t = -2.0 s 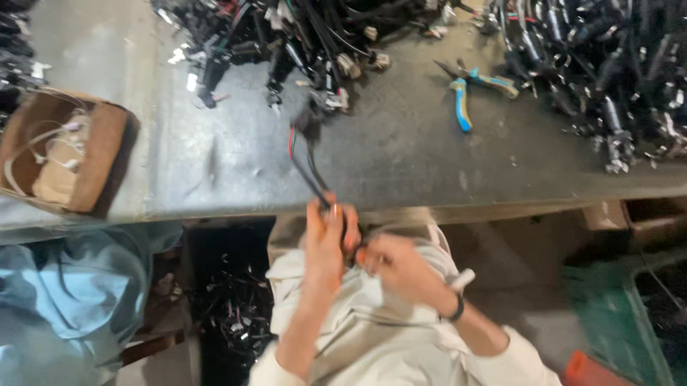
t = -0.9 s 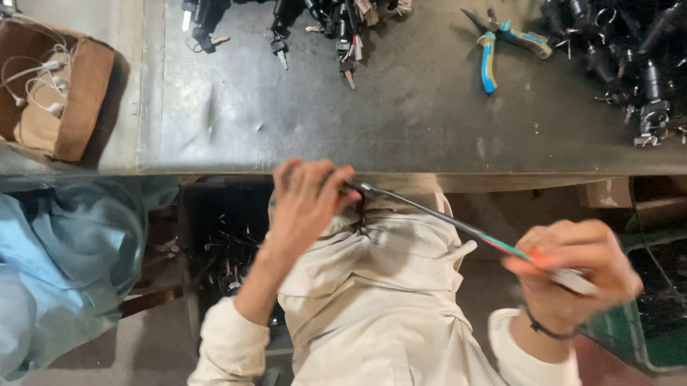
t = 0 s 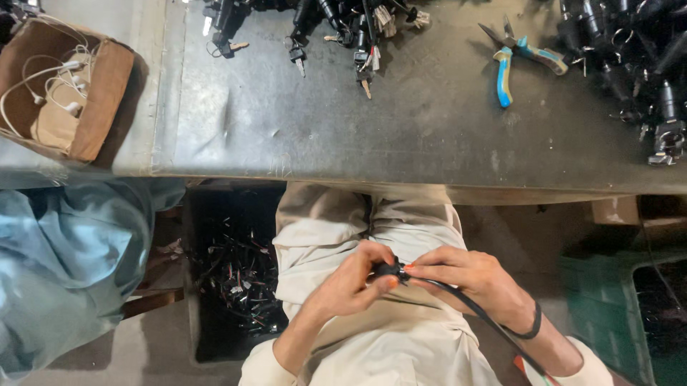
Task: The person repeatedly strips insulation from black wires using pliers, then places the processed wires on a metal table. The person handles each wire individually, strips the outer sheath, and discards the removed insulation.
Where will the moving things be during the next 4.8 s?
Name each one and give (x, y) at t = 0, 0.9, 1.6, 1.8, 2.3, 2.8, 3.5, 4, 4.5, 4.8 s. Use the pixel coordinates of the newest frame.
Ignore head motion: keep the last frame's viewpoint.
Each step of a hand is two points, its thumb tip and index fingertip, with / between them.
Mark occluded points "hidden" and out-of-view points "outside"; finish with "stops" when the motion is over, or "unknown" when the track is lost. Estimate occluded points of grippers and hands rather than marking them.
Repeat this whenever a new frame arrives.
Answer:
blue and yellow needle-nose pliers: (512, 54) (512, 54) (476, 155) (403, 253) (407, 234) (402, 245) (420, 258) (435, 232) (544, 77) (544, 77)
black ignition switch with cable: (451, 291) (482, 205) (413, 142) (412, 174) (433, 194) (421, 182) (453, 231) (420, 166) hidden hidden
left hand: (393, 279)/(388, 262) (407, 251)/(406, 216) (366, 215)/(351, 192) (369, 217)/(361, 199) (375, 239)/(372, 224) (375, 234)/(364, 215) (393, 287)/(384, 260) (393, 217)/(379, 200) outside outside
right hand: (422, 286)/(412, 272) (423, 242)/(417, 235) (479, 179)/(491, 171) (419, 277)/(411, 249) (407, 235)/(403, 219) (396, 253)/(402, 239) (402, 251)/(418, 248) (443, 236)/(438, 216) (474, 128)/(507, 101) (485, 131)/(505, 118)

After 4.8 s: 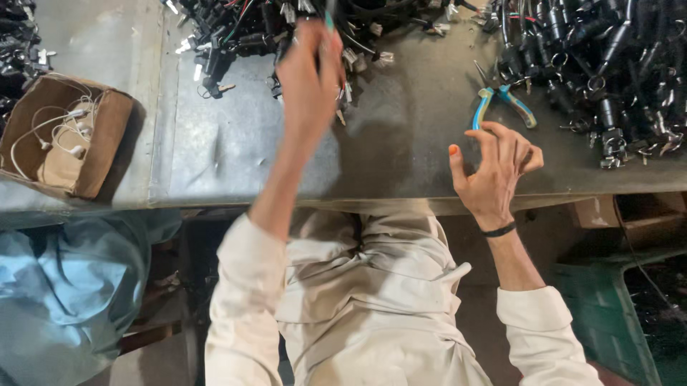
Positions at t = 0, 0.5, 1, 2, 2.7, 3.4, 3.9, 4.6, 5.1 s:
blue and yellow needle-nose pliers: (496, 96) (496, 96) (496, 96) (496, 96) (496, 96) (496, 96) (496, 96) (486, 105) (388, 269)
black ignition switch with cable: (330, 19) (366, 214) (298, 215) (365, 224) (412, 244) (447, 306) (429, 213) (407, 195) (377, 191)
left hand: (330, 42)/(329, 44) (306, 234)/(319, 214) (343, 247)/(349, 240) (309, 213)/(307, 192) (367, 266)/(370, 255) (368, 290)/(360, 275) (384, 255)/(398, 237) (372, 259)/(360, 235) (353, 249)/(345, 234)
right hand: (450, 149)/(467, 136) (439, 210)/(424, 196) (369, 282)/(383, 281) (438, 271)/(465, 280) (387, 260)/(384, 251) (397, 295)/(380, 282) (399, 259)/(393, 252) (465, 139)/(483, 139) (405, 297)/(395, 272)

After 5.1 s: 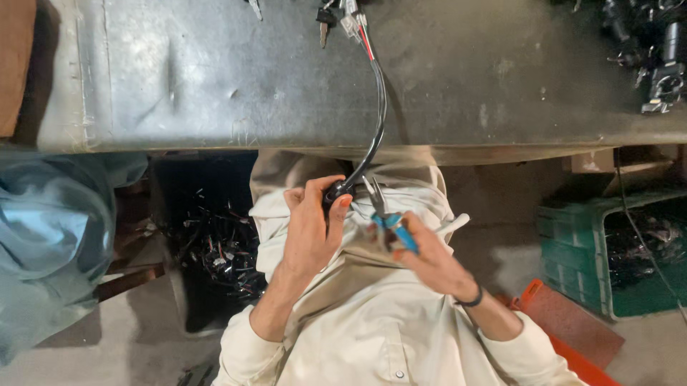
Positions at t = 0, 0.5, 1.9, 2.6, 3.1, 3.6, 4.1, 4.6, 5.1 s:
blue and yellow needle-nose pliers: (385, 220) (389, 206) (394, 219) (400, 205) (513, 11) stops
black ignition switch with cable: (379, 131) (393, 148) (407, 160) (369, 122) hidden hidden hidden hidden hidden
black ignition switch with cable: hidden hidden hidden hidden hidden (410, 132) (304, 153) (278, 162) (290, 153)
left hand: (348, 200)/(339, 181) (356, 222)/(354, 205) (370, 238)/(359, 216) (366, 192)/(349, 173) outside (360, 164)/(368, 146) (294, 154)/(310, 140) (358, 221)/(367, 200) (339, 207)/(354, 194)
right hand: (401, 248)/(392, 222) (387, 203)/(386, 186) (386, 218)/(384, 197) (398, 208)/(402, 189) (447, 83)/(489, 48) (415, 137)/(408, 124) (470, 164)/(466, 151) (359, 245)/(362, 235) (370, 238)/(396, 248)

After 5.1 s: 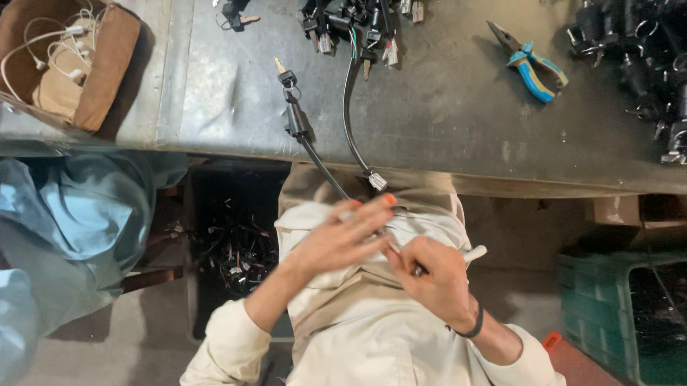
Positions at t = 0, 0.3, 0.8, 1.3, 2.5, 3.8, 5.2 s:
blue and yellow needle-nose pliers: (527, 61) (527, 61) (527, 61) (527, 61) (527, 61) (412, 238) (434, 230)
black ignition switch with cable: (325, 172) (373, 201) (446, 247) (446, 259) (483, 213) (435, 190) (442, 181)
left hand: (364, 225)/(380, 215) (314, 182)/(319, 146) (383, 256)/(375, 233) (384, 270)/(389, 268) (413, 254)/(436, 241) (381, 231)/(379, 219) (404, 235)/(393, 212)
right hand: (391, 258)/(415, 270) (448, 258)/(477, 269) (404, 257)/(408, 247) (403, 266)/(402, 254) (426, 264)/(420, 254) (412, 270)/(413, 245) (420, 243)/(425, 226)

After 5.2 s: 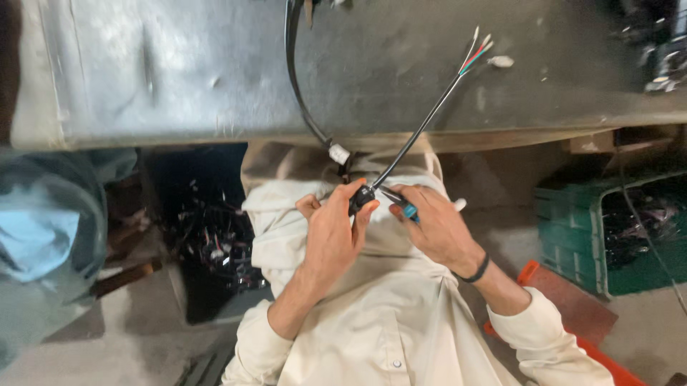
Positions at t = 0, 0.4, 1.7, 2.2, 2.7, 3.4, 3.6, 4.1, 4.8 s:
blue and yellow needle-nose pliers: (405, 206) outside stops
black ignition switch with cable: (413, 137) (619, 14) hidden hidden hidden hidden hidden hidden hidden
black ignition switch with cable: (293, 70) (293, 70) (244, 168) (277, 163) (385, 174) (441, 168) (461, 189) (431, 181) (430, 254)
left hand: (378, 201)/(364, 178) (654, 9)/outside (246, 173)/(272, 172) (316, 204)/(323, 188) (309, 178)/(301, 151) (366, 227)/(351, 194) (364, 221)/(355, 182) (355, 223)/(365, 210) (372, 242)/(361, 220)
right hand: (396, 207)/(400, 188) (485, 59)/(548, 5) (326, 229)/(338, 220) (354, 222)/(376, 227) (499, 196)/(518, 183) (379, 207)/(378, 201) (379, 213)/(379, 202) (385, 210)/(381, 197) (391, 245)/(378, 233)

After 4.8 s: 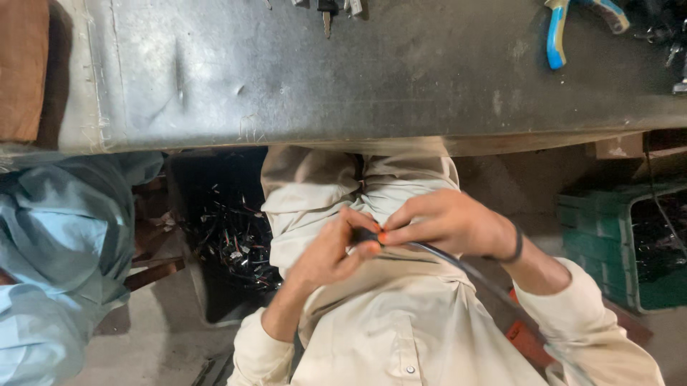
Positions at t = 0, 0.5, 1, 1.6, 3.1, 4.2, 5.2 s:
blue and yellow needle-nose pliers: (569, 13) (569, 13) (569, 13) (377, 222) (388, 209) (399, 206) outside
black ignition switch with cable: (445, 257) (477, 164) (468, 147) (372, 126) (400, 138) (405, 140) hidden
left hand: (387, 244)/(377, 223) (403, 212)/(425, 186) (388, 205)/(374, 169) (342, 193)/(331, 178) (361, 204)/(346, 185) (369, 199)/(355, 181) (310, 132)/(323, 122)
right hand: (407, 248)/(393, 235) (425, 208)/(418, 204) (467, 141)/(465, 132) (394, 249)/(378, 220) (387, 220)/(387, 201) (398, 217)/(400, 195) (446, 142)/(442, 143)

